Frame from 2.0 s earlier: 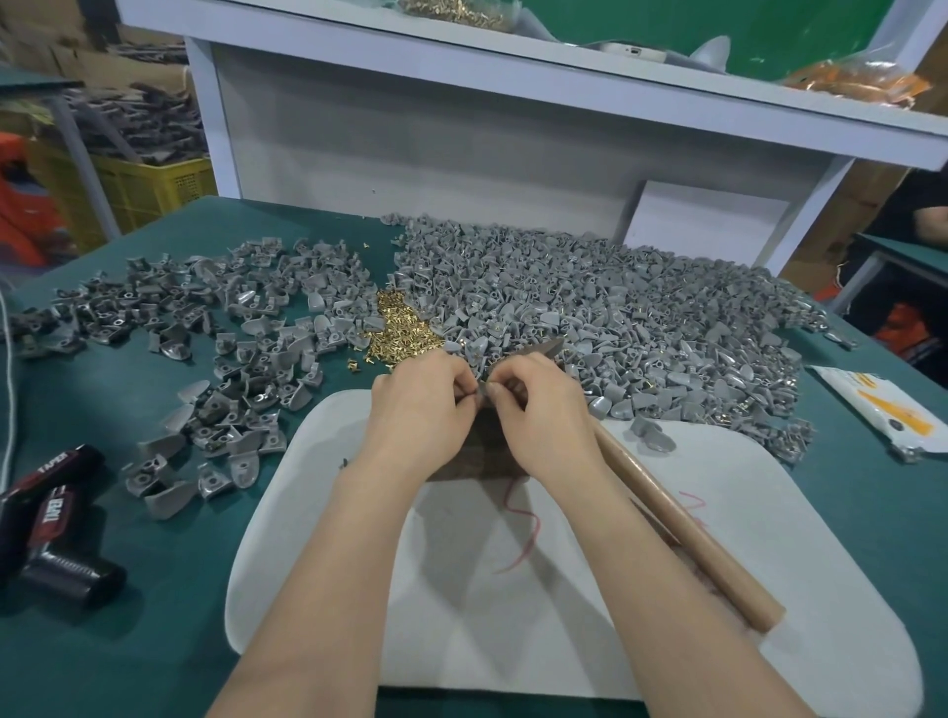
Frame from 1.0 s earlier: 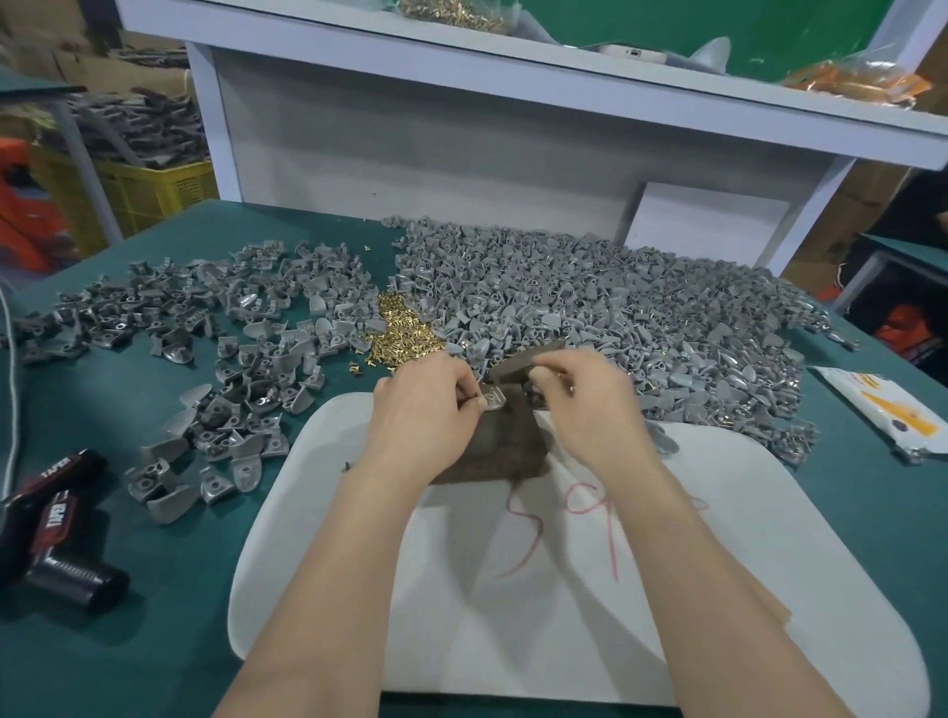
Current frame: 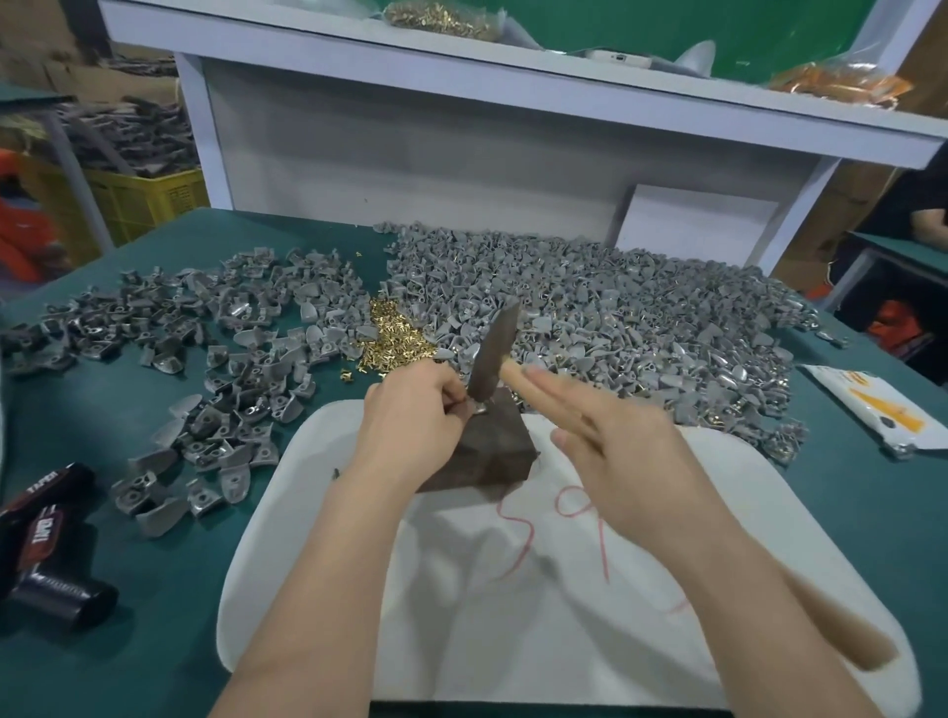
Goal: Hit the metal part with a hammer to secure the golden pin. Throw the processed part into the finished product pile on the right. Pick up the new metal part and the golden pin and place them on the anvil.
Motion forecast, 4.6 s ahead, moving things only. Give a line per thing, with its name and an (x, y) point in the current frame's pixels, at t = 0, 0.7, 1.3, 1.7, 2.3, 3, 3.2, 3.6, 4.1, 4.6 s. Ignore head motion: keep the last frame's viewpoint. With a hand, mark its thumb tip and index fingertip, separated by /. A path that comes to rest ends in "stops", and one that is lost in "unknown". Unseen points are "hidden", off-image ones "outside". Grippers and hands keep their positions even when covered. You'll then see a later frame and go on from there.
wooden-handled hammer: (555, 410) (554, 386) (646, 504) stops
small grey metal part: (477, 406) (478, 401) (546, 270) hidden hidden hidden hidden hidden hidden hidden
small grey metal part: hidden hidden hidden hidden (354, 320) (376, 314) (467, 369) (485, 380) (484, 391) (475, 401)
left hand: (471, 400)/(468, 408) (468, 394)/(468, 400) (395, 325)/(394, 304) (279, 327)/(255, 294) (334, 317)/(337, 309) (372, 322)/(371, 309) (459, 366)/(470, 359) (480, 379)/(489, 369) (477, 384)/(478, 372) (473, 396)/(471, 398)
right hand: (555, 424)/(506, 363) (551, 395)/(546, 371) (518, 291)/(548, 250) (288, 386)/(290, 406) (399, 343)/(387, 317) (404, 310)/(401, 311) (482, 335)/(480, 328) (498, 376)/(493, 355) (497, 379)/(487, 381) (487, 389)/(485, 391)

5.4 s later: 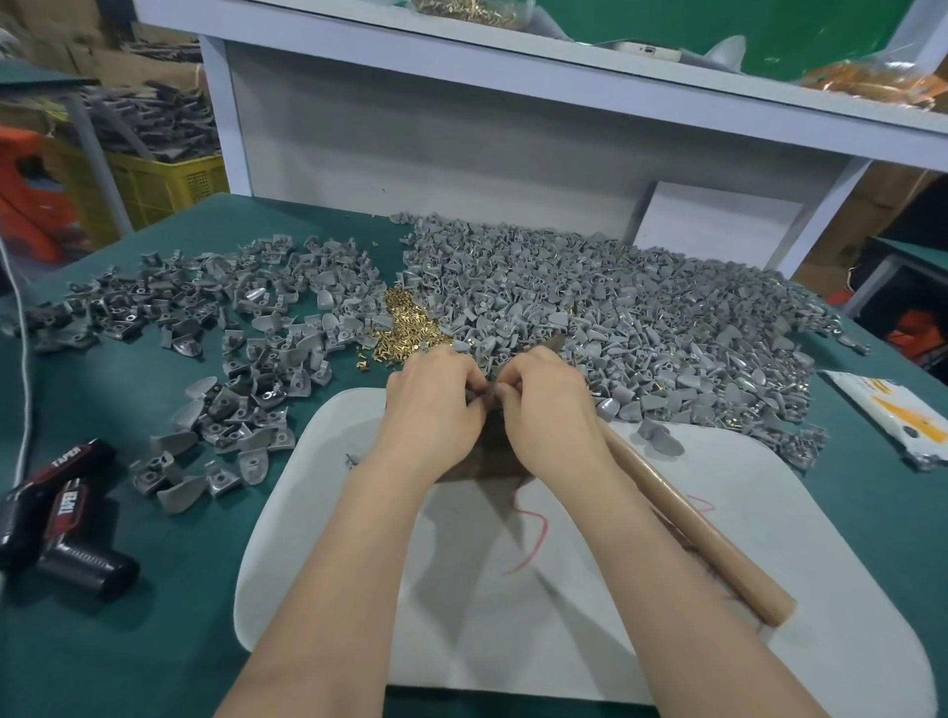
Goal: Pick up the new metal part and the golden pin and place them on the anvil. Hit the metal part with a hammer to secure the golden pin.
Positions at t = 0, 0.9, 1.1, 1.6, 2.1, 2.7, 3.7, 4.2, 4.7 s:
wooden-handled hammer: (662, 496) (662, 496) (662, 496) (662, 496) (662, 496) (565, 393) (589, 392) (618, 344) (564, 377)
right hand: (503, 380)/(499, 383) (506, 379)/(494, 381) (516, 377)/(498, 376) (500, 391)/(495, 395) (498, 382)/(494, 386) (555, 406)/(572, 416) (569, 400)/(536, 339) (589, 373)/(582, 291) (560, 386)/(558, 372)

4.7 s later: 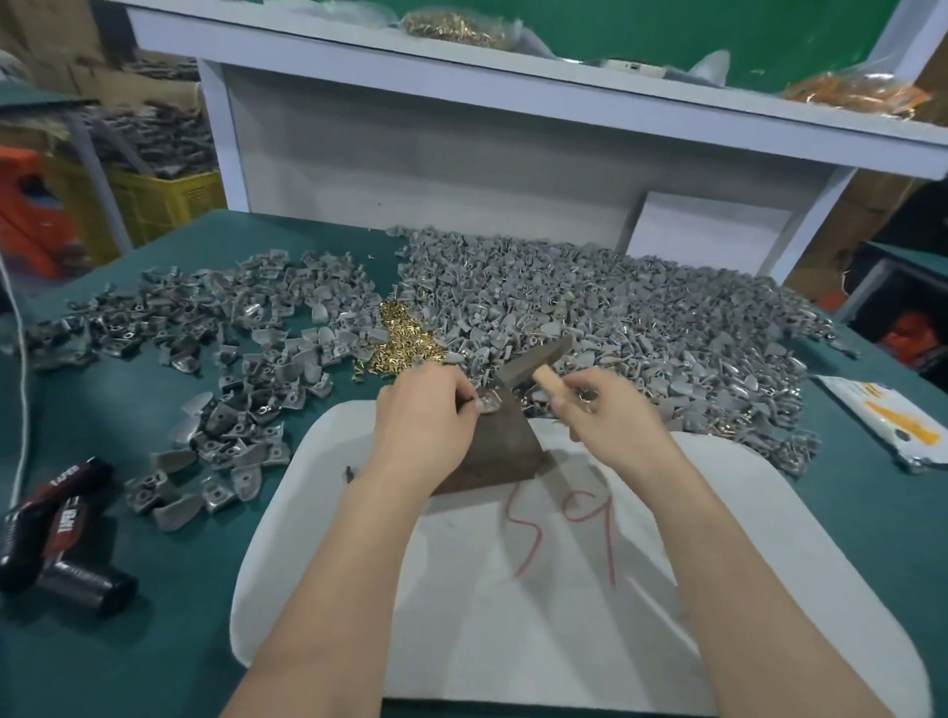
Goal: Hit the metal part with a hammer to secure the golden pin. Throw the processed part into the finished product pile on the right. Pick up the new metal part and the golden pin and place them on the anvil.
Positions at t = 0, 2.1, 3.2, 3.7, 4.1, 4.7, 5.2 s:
wooden-handled hammer: (555, 388) (672, 510) stops
small grey metal part: hidden hidden (354, 319) (430, 338) (490, 399) (477, 411) (492, 404)
left hand: (477, 392)/(480, 405) (344, 323)/(339, 292) (361, 322)/(350, 303) (443, 339)/(439, 308) (490, 370)/(476, 377) (465, 393)/(459, 395) (486, 398)/(476, 401)
right hand: (554, 395)/(552, 382) (333, 336)/(331, 332) (401, 371)/(401, 354) (502, 330)/(480, 336) (510, 411)/(490, 399) (511, 405)/(503, 407) (515, 390)/(501, 382)

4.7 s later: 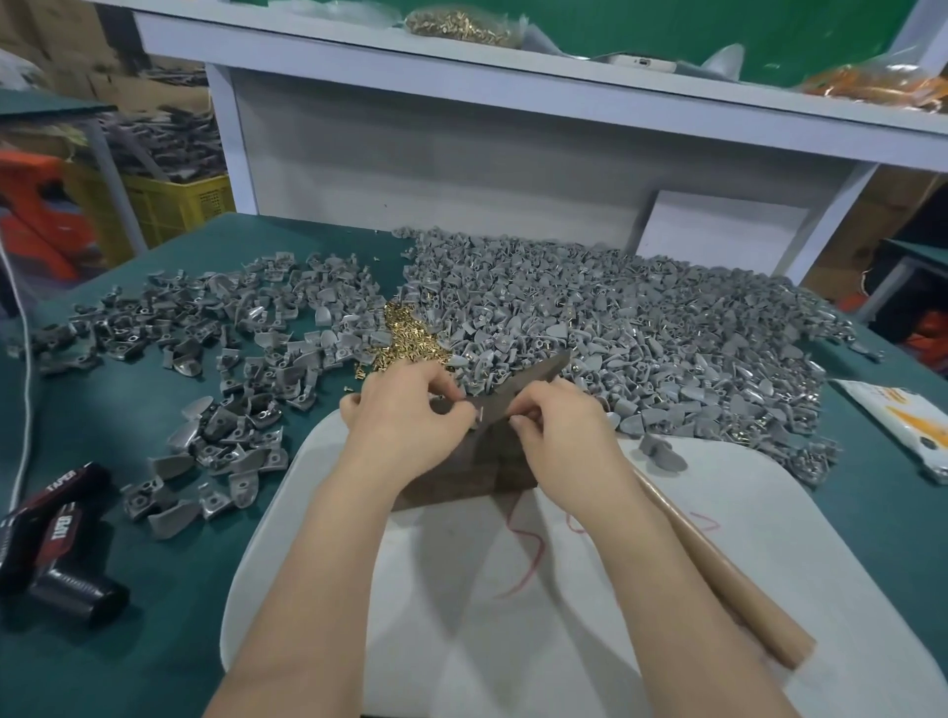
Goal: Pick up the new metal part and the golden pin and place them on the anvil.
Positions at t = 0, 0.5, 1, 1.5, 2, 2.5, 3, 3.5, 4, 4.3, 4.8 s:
left hand: (466, 398)/(460, 400) (488, 403)/(478, 406) stops
right hand: (514, 410)/(505, 412) (518, 395)/(502, 386) (494, 396)/(493, 395) (490, 406)/(491, 414) (492, 405)/(488, 408) (501, 400)/(485, 386) (495, 405)/(486, 405) (494, 394)/(489, 398) (496, 402)/(485, 400) (496, 402)/(479, 390) (495, 404)/(489, 403)

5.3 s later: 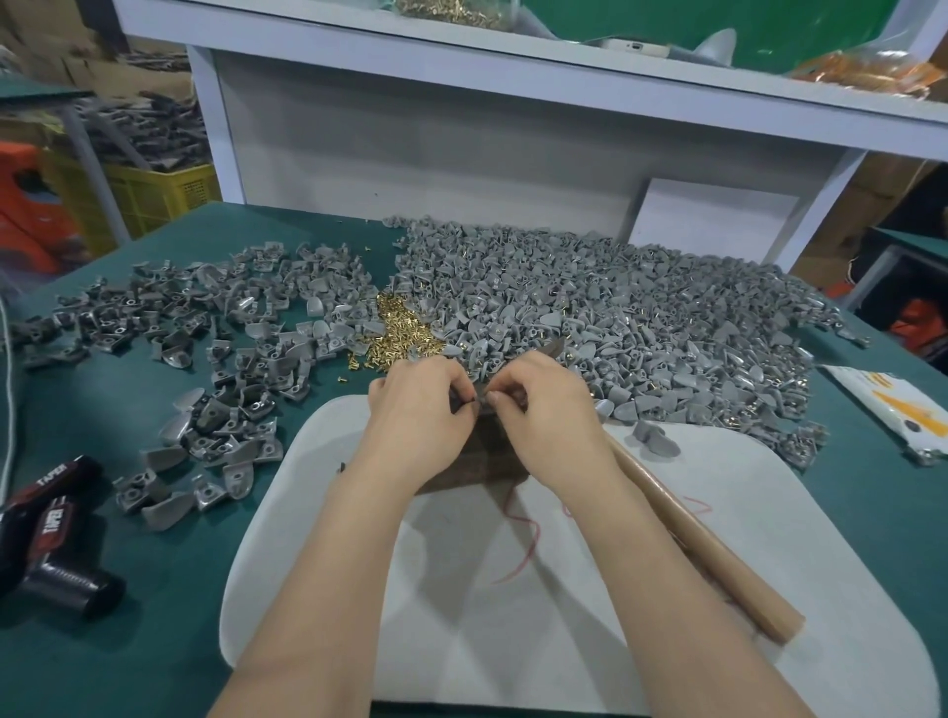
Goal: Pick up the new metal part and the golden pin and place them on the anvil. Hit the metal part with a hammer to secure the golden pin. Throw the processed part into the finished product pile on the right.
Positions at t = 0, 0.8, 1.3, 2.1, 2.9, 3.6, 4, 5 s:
wooden-handled hammer: (667, 508) (667, 508) (570, 397) (560, 403) (550, 397) (618, 465) stops
left hand: (480, 395)/(478, 399) (480, 396)/(477, 399) (479, 396)/(477, 399) (462, 394)/(470, 399) (468, 378)/(472, 386) (322, 315)/(310, 284) (299, 318)/(287, 279) (341, 311)/(333, 297)
right hand: (492, 391)/(487, 393) (491, 386)/(482, 388) (568, 413)/(578, 412) (554, 414)/(512, 352) (546, 397)/(542, 378) (382, 323)/(380, 272) (312, 342)/(316, 352) (367, 360)/(367, 360)

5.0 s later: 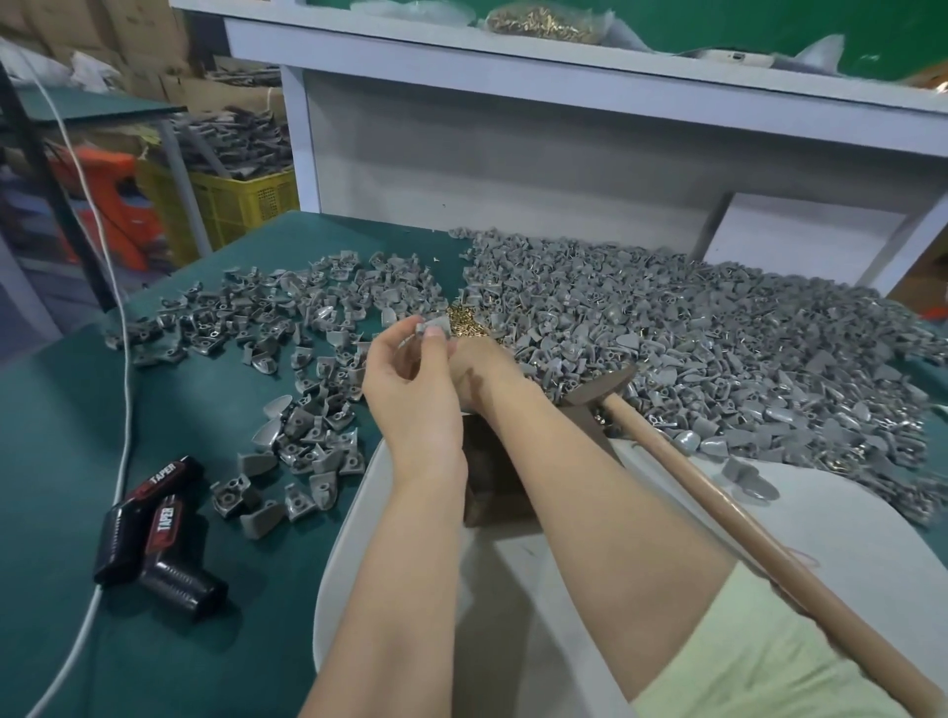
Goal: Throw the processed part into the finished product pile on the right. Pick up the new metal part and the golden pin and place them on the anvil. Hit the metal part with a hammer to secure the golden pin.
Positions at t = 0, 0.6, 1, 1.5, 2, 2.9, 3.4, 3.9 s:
wooden-handled hammer: (723, 511) (723, 511) (723, 511) (723, 511) (723, 511) (723, 511) (679, 405) (762, 401)
small grey metal part: (436, 326) (448, 323) (491, 326) (570, 417) stops
left hand: (431, 328)/(426, 315) (445, 333)/(443, 316) (490, 329)/(487, 326) (555, 406)/(560, 410) (558, 410)/(560, 412) (560, 414)/(560, 420) (556, 414)/(557, 419) (557, 418)/(560, 430)
right hand: (440, 374)/(439, 373) (435, 355)/(427, 369) (517, 337)/(505, 341) (581, 400)/(576, 400) (572, 408)/(565, 414) (589, 396)/(575, 391) (659, 420)/(665, 402) (678, 397)/(678, 309)

